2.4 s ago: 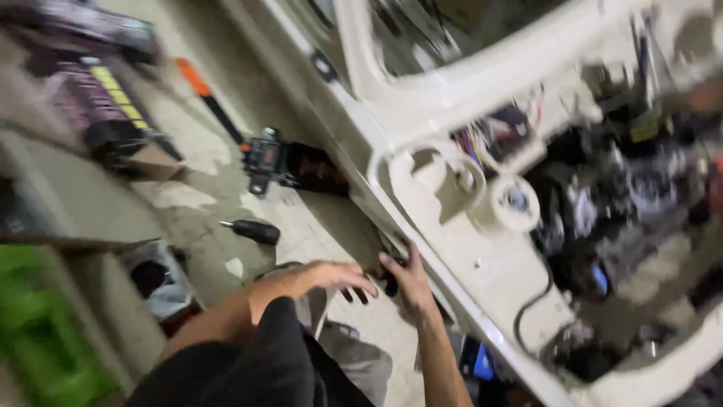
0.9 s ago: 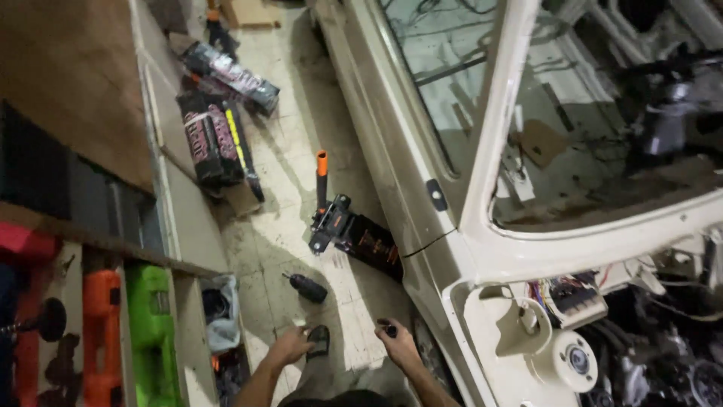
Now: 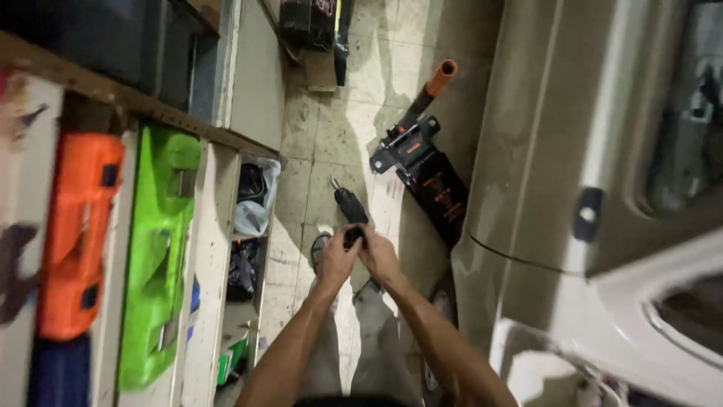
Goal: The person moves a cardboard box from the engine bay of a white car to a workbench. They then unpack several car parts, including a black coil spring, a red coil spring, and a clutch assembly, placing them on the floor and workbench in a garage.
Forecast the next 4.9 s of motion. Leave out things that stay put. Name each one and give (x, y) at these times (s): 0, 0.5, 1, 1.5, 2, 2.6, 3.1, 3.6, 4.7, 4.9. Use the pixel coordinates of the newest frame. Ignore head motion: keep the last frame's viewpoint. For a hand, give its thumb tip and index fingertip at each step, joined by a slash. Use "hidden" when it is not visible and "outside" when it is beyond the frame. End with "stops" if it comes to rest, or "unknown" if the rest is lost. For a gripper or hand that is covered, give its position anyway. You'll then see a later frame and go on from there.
small black socket: (352, 236) (304, 196) (310, 196) stops
left hand: (363, 235)/(353, 230) (306, 201)/(306, 196) (313, 201)/(310, 195) (329, 244)/(321, 241) (415, 278)/(407, 263) (419, 394)/(423, 370) outside outside outside outside
right hand: (357, 247)/(361, 233) (323, 222)/(329, 214) (324, 220)/(326, 212) (334, 239)/(340, 232) (437, 296)/(440, 290) outside outside outside outside outside

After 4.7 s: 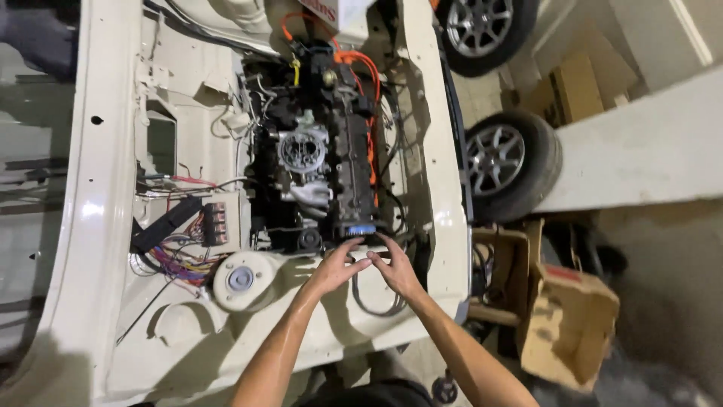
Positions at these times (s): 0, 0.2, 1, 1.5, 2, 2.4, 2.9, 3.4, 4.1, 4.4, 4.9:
green and white printed banana box: (333, 11) (333, 11) outside outside outside outside outside outside outside outside outside
left hand: (371, 261)/(360, 239) (370, 190)/(359, 172) (313, 91)/(303, 79) (316, 96)/(309, 94) (317, 92)/(311, 91) (295, 63)/(326, 57) (286, 36)/(309, 45) outside/(51, 392) outside outside outside
right hand: (368, 252)/(376, 232) (362, 197)/(365, 180) outside (344, 23)/(343, 1) outside (424, 69)/(454, 60) (414, 83)/(426, 66) outside/(149, 398) outside outside outside

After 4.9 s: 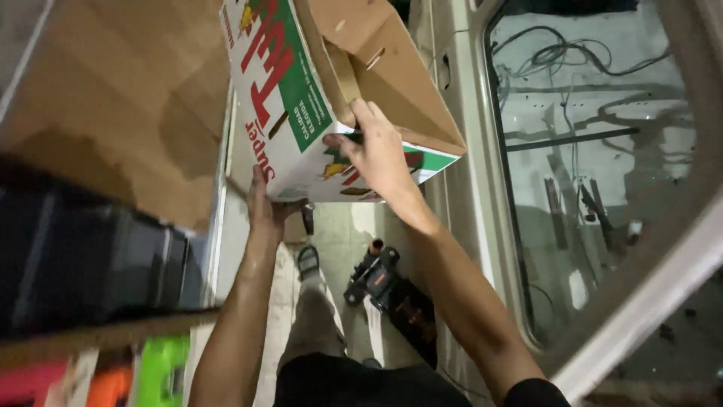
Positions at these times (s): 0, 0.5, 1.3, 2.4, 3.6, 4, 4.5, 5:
green and white printed banana box: (333, 96) (337, 77) outside outside outside outside hidden hidden
left hand: (252, 160)/(268, 160) (247, 54)/(254, 75) outside outside outside outside (362, 20)/(363, 40) (449, 84)/(450, 100)
right hand: (331, 141)/(352, 126) (304, 44)/(319, 35) outside outside outside outside outside/(341, 10) (413, 88)/(407, 102)

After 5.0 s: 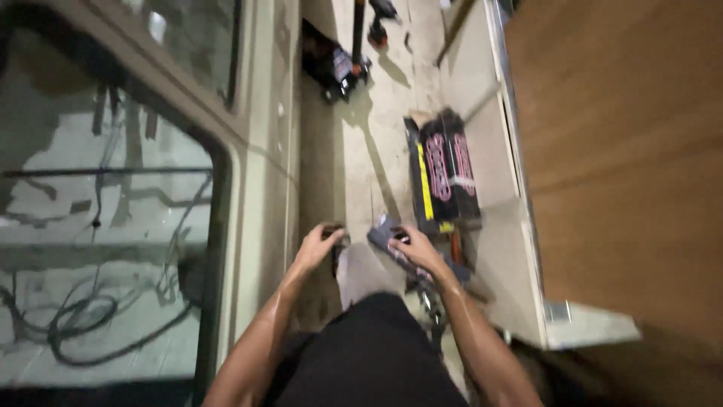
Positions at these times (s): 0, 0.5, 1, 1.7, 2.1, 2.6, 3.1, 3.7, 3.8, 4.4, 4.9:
left hand: (345, 229)/(335, 227) (369, 59)/(360, 65) outside outside outside outside outside outside outside outside outside
right hand: (389, 241)/(393, 229) (401, 98)/(403, 92) outside outside outside outside outside outside outside outside outside

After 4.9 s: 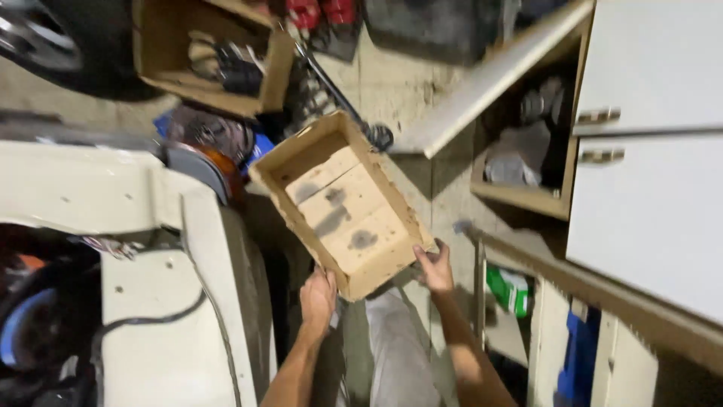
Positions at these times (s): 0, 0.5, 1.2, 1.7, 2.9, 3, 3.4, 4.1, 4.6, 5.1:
small stained cardboard box: (342, 206) (400, 239) (404, 229) stops
pair of black coil springs: (307, 99) (307, 99) (307, 99) (317, 113) (391, 239) (404, 254) (430, 274) (408, 235) (403, 229) (412, 232)
left hand: (328, 270)/(327, 279) (374, 277)/(367, 279) (344, 178)/(335, 173) (319, 120)/(309, 108) (401, 272)/(392, 264) (416, 291)/(410, 282) (440, 307)/(433, 298) (414, 263)/(409, 257) (415, 268)/(415, 263) (404, 290)/(395, 279)
right hand: (410, 245)/(434, 239) (442, 287)/(451, 277) (375, 225)/(381, 212) (354, 199)/(357, 192) (428, 279)/(433, 263) (436, 288)/(434, 273) (455, 293)/(451, 292) (421, 279)/(424, 272) (429, 291)/(430, 287) (418, 291)/(418, 286)

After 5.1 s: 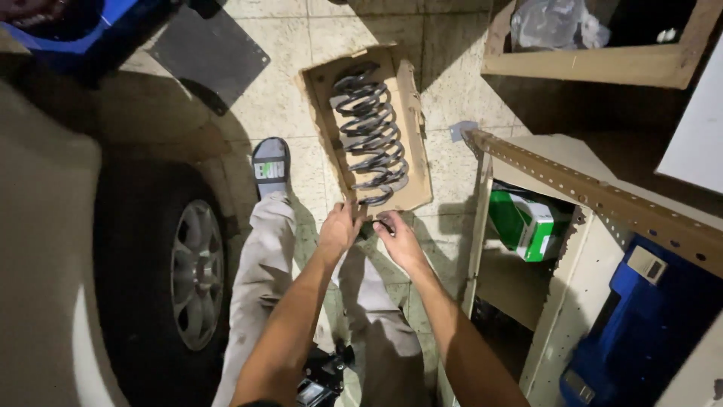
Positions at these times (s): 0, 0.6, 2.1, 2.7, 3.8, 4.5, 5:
pair of black coil springs: (371, 133) (360, 128) (372, 173) stops
left hand: (361, 220)/(351, 204) (356, 205)/(349, 201) outside outside outside outside outside
right hand: (375, 224)/(377, 216) (363, 188)/(379, 184) outside outside outside outside outside

